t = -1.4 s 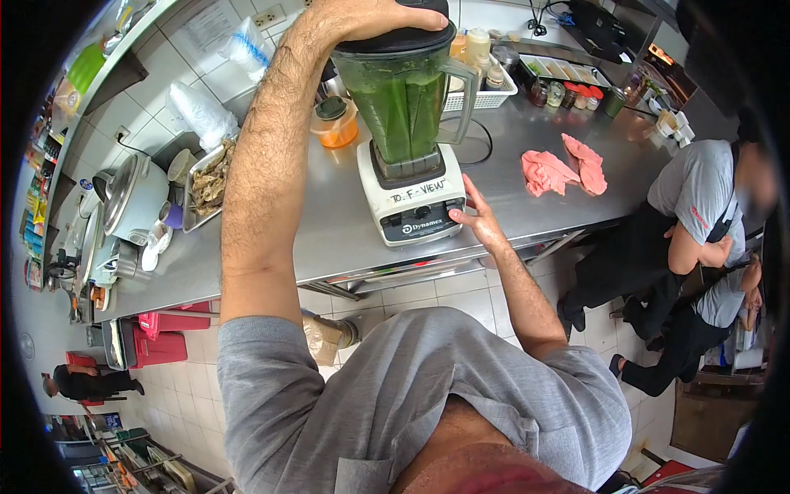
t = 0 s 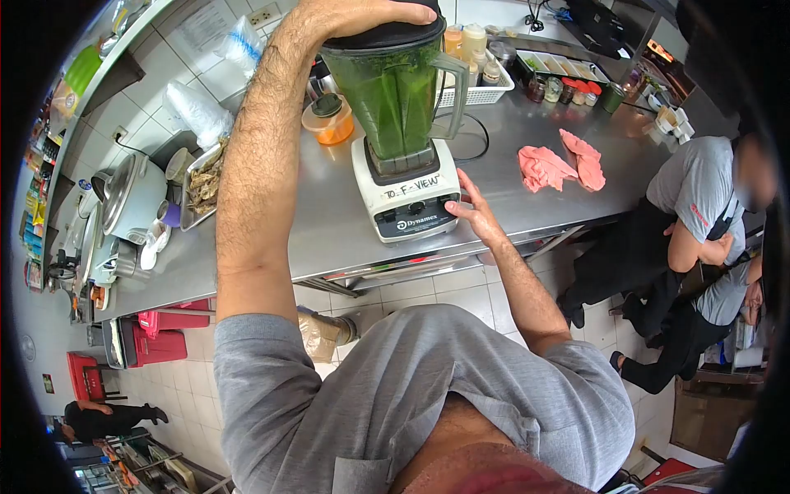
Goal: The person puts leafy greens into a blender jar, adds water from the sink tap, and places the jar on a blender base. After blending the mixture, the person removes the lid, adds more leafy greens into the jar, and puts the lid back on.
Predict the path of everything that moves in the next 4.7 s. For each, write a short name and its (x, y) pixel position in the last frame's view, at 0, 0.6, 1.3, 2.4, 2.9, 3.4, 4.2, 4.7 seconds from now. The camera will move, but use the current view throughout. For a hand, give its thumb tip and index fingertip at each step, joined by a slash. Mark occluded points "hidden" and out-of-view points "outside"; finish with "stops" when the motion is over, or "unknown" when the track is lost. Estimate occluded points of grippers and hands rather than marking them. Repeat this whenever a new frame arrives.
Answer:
blender jar with black lid: (390, 84) (390, 88) (397, 46) (675, 478) hidden hidden hidden hidden
left hand: (432, 12)/outside (427, 18)/outside outside unknown
right hand: (446, 204)/(458, 166) (455, 124)/(476, 93) (432, 34)/(461, 61) (662, 492)/outside (696, 480)/(687, 487) (696, 480)/(691, 482) unknown

